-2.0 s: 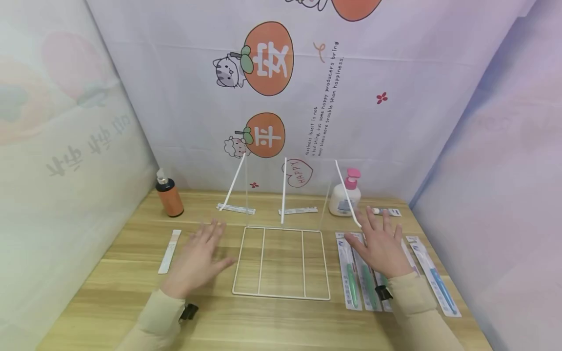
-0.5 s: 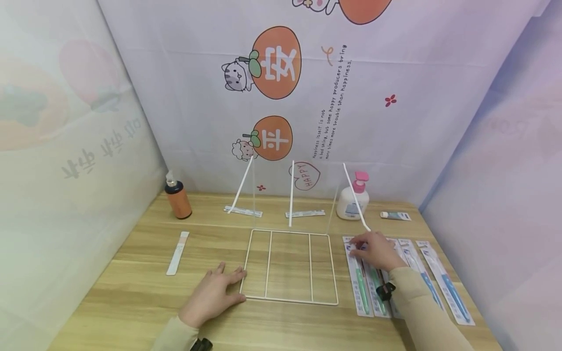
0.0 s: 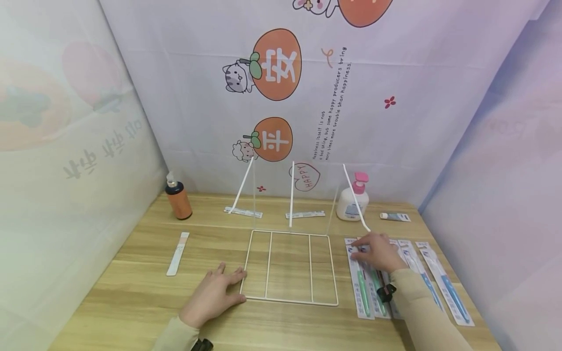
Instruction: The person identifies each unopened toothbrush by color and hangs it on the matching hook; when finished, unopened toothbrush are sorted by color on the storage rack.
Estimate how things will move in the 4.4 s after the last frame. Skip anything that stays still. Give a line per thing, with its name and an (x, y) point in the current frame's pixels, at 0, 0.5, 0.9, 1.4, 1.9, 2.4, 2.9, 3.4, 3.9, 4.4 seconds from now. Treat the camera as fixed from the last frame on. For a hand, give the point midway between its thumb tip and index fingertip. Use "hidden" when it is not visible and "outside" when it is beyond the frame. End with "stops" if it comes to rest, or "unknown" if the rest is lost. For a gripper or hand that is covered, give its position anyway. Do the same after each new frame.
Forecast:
packaged green toothbrush: (360, 279) (359, 277) (342, 260) (306, 265) (289, 262) (290, 235) (291, 205) (289, 197) stops
right hand: (356, 252) (355, 245) (345, 235) (314, 248) (293, 248) (296, 224) (297, 189) (295, 183) (296, 182) (306, 189)

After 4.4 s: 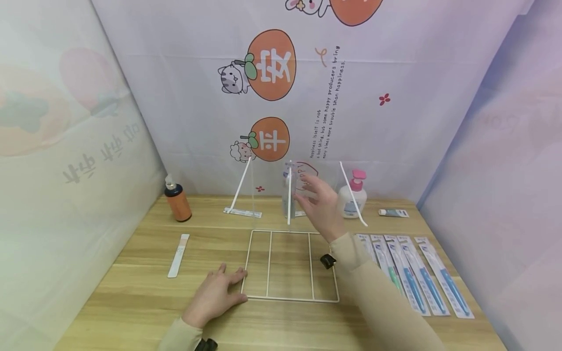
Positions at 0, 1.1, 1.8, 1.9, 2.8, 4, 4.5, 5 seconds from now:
packaged green toothbrush: (370, 255) (370, 255) (377, 274) (377, 272) (345, 259) (293, 266) (290, 246) (288, 216)
right hand: (304, 187) (373, 246) (371, 244) (372, 242) (345, 228) (294, 246) (294, 231) (296, 201)

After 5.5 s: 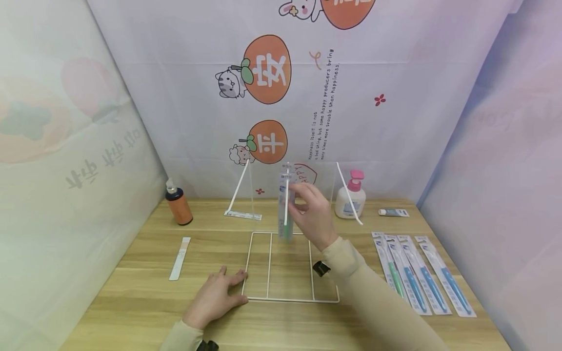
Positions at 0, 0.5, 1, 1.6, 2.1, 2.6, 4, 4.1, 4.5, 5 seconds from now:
packaged green toothbrush: (392, 271) (392, 271) (392, 271) (392, 271) (392, 271) (391, 271) (387, 261) (382, 259) (356, 255) (319, 257)
right hand: (293, 194) (293, 194) (311, 200) (374, 216) (391, 239) (387, 243) (385, 231) (384, 229) (361, 226) (326, 233)

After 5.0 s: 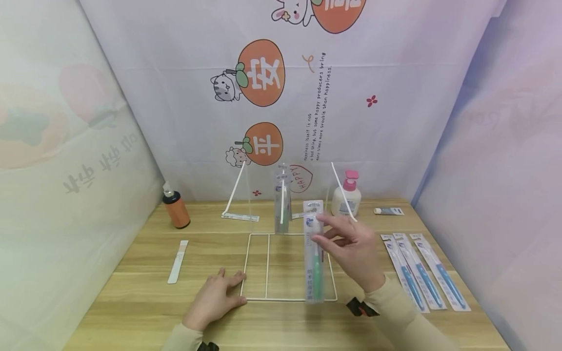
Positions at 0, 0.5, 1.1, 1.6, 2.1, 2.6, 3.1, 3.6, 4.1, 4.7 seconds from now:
packaged green toothbrush: (314, 253) (292, 262) (286, 253) (283, 227) (282, 219) (284, 217) stops
right hand: (322, 230) (298, 245) (288, 238) (290, 212) (291, 203) (291, 203) (303, 210) (360, 219) (398, 241) (398, 249)

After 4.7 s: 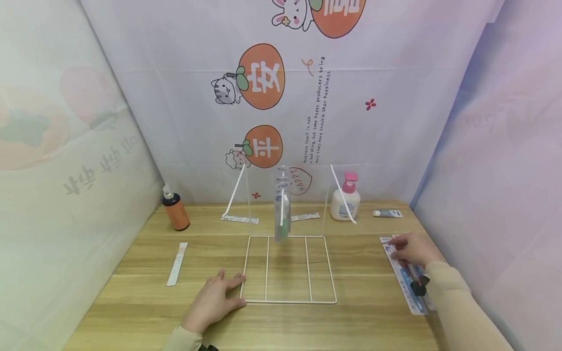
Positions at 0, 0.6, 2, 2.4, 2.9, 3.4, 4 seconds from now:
packaged blue toothbrush: (403, 276) (397, 269) (355, 256) (344, 241) (334, 214) (329, 201) (327, 198)
right hand: (397, 250) (392, 239) (361, 241) (352, 229) (342, 199) (337, 186) (337, 184)

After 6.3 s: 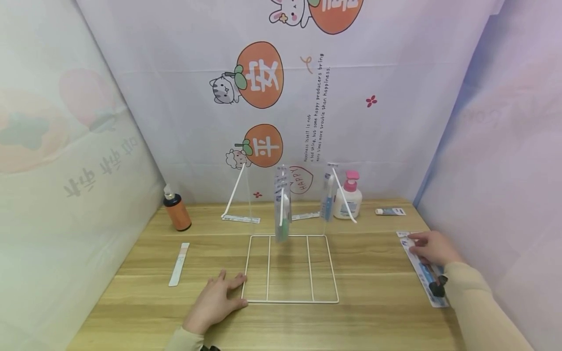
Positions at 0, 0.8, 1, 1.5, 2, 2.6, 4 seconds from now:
packaged blue toothbrush: (421, 270) (412, 259) (401, 249) (383, 240) (376, 258) (363, 262) (338, 214)
right hand: (416, 243) (406, 230) (404, 222) (394, 221) (382, 241) (368, 245) (344, 198)

